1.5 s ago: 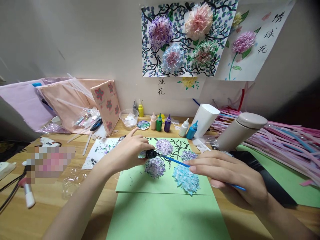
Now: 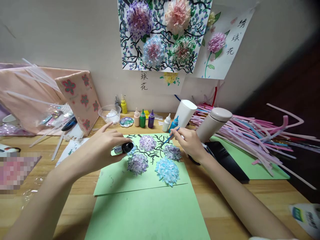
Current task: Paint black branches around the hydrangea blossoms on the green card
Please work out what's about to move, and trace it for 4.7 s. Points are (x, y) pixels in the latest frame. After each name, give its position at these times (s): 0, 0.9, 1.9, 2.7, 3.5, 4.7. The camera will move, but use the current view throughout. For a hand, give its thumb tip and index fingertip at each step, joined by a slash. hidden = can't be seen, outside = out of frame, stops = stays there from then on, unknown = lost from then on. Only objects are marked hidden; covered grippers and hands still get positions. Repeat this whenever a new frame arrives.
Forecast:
small black paint bottle: (123, 149) (123, 147) (121, 147) (121, 147) (126, 151) (127, 154)
thin blue paintbrush: (171, 137) (177, 136) (172, 136) (174, 134) (181, 126) (167, 150)
left hand: (126, 151)/(134, 144) (126, 151)/(133, 145) (124, 149)/(128, 146) (123, 148)/(131, 143) (126, 154)/(133, 148) (128, 158)/(128, 157)
right hand: (172, 131)/(171, 138) (174, 135)/(173, 141) (175, 129)/(172, 136) (175, 128)/(174, 135) (190, 123)/(181, 128) (178, 151)/(167, 151)

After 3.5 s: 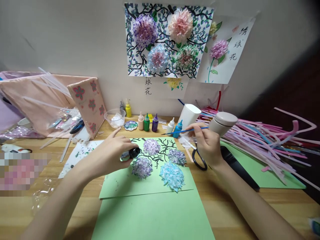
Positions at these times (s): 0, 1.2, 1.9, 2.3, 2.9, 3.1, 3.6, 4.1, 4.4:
small black paint bottle: (131, 154) (133, 157) (130, 155) (126, 151) (123, 149) stops
thin blue paintbrush: (186, 131) (173, 154) (185, 146) (172, 151) (171, 150) (171, 149) (172, 148) (171, 150) (170, 151)
left hand: (131, 157)/(138, 152) (133, 161)/(133, 161) (132, 161)/(131, 158) (127, 157)/(131, 152) (124, 155)/(126, 152) (124, 155)/(127, 152) (125, 154)/(128, 150) (123, 154)/(126, 150) (126, 154)/(128, 148)
right hand: (195, 128)/(186, 132) (184, 155)/(172, 155) (199, 142)/(186, 146) (173, 148)/(171, 154) (172, 145)/(171, 151) (172, 145)/(171, 151) (173, 143)/(173, 150) (172, 144)/(171, 151) (171, 145)/(171, 153)

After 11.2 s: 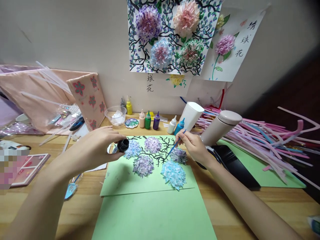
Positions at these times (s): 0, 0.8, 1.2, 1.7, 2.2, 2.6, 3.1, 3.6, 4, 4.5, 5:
small black paint bottle: (122, 145) (134, 156) (135, 158) (135, 159) (129, 155) (130, 155) (112, 144) (79, 132) (77, 137) (83, 141) (81, 142)
thin blue paintbrush: (177, 143) (177, 151) (170, 162) (168, 169) (168, 160) (171, 158) (180, 143) (128, 129) (125, 144) (131, 147) (121, 158)
left hand: (124, 150)/(125, 147) (131, 160)/(135, 157) (135, 162)/(135, 157) (134, 163)/(132, 158) (126, 158)/(126, 154) (127, 158)/(127, 155) (112, 148)/(112, 144) (82, 139)/(79, 134) (80, 144)/(78, 139) (85, 148)/(90, 138) (83, 148)/(86, 142)
right hand: (179, 134)/(177, 143) (197, 151)/(181, 153) (183, 166)/(168, 164) (179, 176)/(163, 172) (183, 166)/(169, 161) (186, 164)/(171, 159) (193, 145)/(179, 141) (135, 126)/(130, 130) (129, 138)/(128, 146) (133, 136)/(133, 147) (123, 146)/(123, 159)

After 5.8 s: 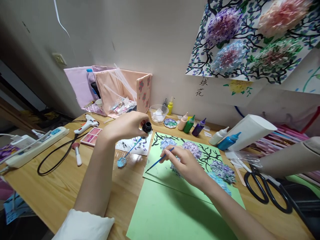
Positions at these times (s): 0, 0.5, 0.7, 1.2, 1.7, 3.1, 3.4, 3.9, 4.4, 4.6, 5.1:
small black paint bottle: (146, 127) (145, 127) (146, 127) (145, 127) (146, 128) (156, 141) (155, 140) (153, 140) (145, 135) stops
thin blue paintbrush: (161, 159) (162, 158) (165, 155) (171, 151) (178, 147) (195, 141) (198, 140) (202, 138) (172, 150) (167, 154) (166, 153)
left hand: (148, 134)/(147, 129) (147, 133)/(147, 128) (148, 133)/(147, 128) (147, 132)/(148, 127) (147, 134)/(147, 128) (152, 146)/(155, 141) (152, 146)/(155, 141) (149, 145)/(152, 140) (141, 140)/(144, 135) stops
right hand: (165, 150)/(161, 161) (168, 149)/(165, 159) (170, 146)/(168, 157) (175, 143)/(174, 153) (181, 139)/(179, 149) (210, 141)/(194, 141) (215, 138)/(199, 140) (222, 135)/(205, 139) (178, 141)/(174, 149) (172, 143)/(169, 153) (171, 144)/(168, 153)

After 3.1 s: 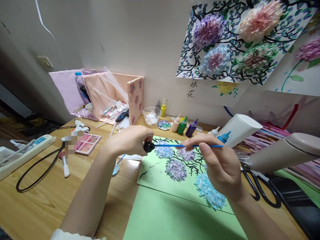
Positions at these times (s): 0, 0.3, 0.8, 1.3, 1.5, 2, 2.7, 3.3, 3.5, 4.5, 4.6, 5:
small black paint bottle: (149, 146) (148, 145) (146, 145) (138, 140) stops
thin blue paintbrush: (186, 146) (189, 145) (193, 143) (165, 155) (160, 159) (160, 158) (161, 156) (163, 155) (164, 154) (172, 147) (171, 149) (167, 152)
left hand: (145, 152)/(148, 146) (144, 152)/(148, 146) (142, 151)/(145, 146) (133, 146)/(136, 140) stops
right hand: (201, 146)/(185, 146) (206, 142)/(190, 145) (212, 139)/(196, 143) (170, 146)/(167, 154) (165, 148)/(163, 158) (164, 149)/(162, 158) (165, 147)/(163, 156) (166, 146)/(165, 154) (168, 145)/(166, 154) (175, 140)/(173, 148) (175, 139)/(173, 148) (170, 141)/(169, 152)

